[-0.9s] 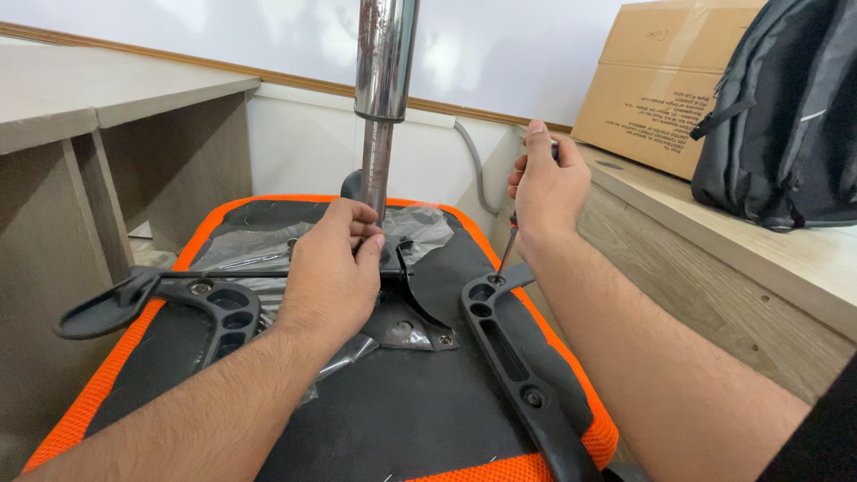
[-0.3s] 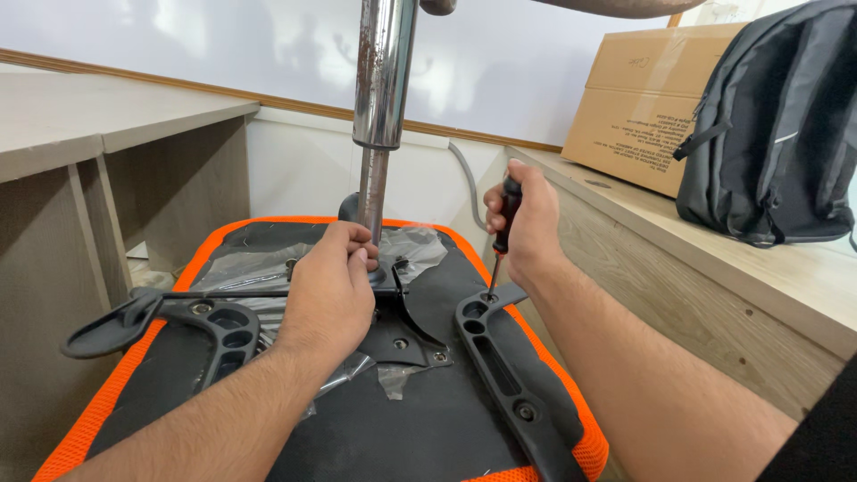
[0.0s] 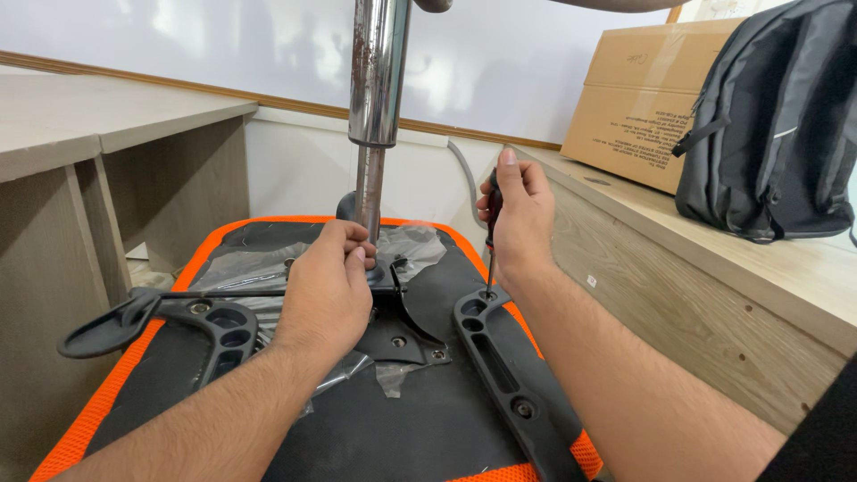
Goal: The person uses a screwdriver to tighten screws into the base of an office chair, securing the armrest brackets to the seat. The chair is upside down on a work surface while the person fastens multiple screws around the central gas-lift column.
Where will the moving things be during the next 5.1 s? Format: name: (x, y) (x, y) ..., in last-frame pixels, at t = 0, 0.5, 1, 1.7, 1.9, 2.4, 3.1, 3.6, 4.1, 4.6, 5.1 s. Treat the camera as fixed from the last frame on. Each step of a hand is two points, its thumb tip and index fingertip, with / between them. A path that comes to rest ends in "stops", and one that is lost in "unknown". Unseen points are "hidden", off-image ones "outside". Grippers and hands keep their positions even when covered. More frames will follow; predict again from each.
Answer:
screwdriver with black and red handle: (493, 225) (502, 225) (501, 225) (494, 214) (501, 208) (508, 219) (506, 216) (507, 215) (506, 216) (506, 216) (508, 223)
left hand: (356, 251)/(365, 242) (356, 253)/(365, 244) (357, 253)/(366, 244) (362, 256)/(367, 243) (361, 258)/(366, 244) (342, 255)/(356, 248) (368, 270)/(339, 260) (371, 275)/(340, 257) stops
right hand: (510, 152)/(497, 179) (526, 151)/(510, 177) (531, 150)/(506, 178) (516, 153)/(500, 180) (529, 155)/(499, 180) (545, 162)/(511, 189) (539, 158)/(515, 189) (542, 157)/(516, 187) (536, 157)/(509, 187) (538, 158)/(510, 187) (544, 154)/(524, 183)

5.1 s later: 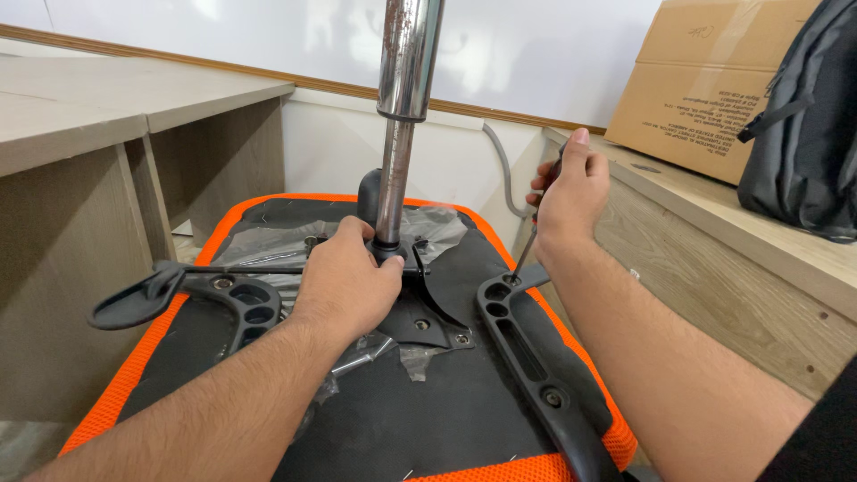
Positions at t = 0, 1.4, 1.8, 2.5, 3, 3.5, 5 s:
right hand: (584, 133)/(560, 165) (611, 129)/(564, 176) (605, 130)/(568, 173) (584, 110)/(552, 147) (575, 107)/(538, 155) (587, 143)/(563, 164) (592, 124)/(561, 158)

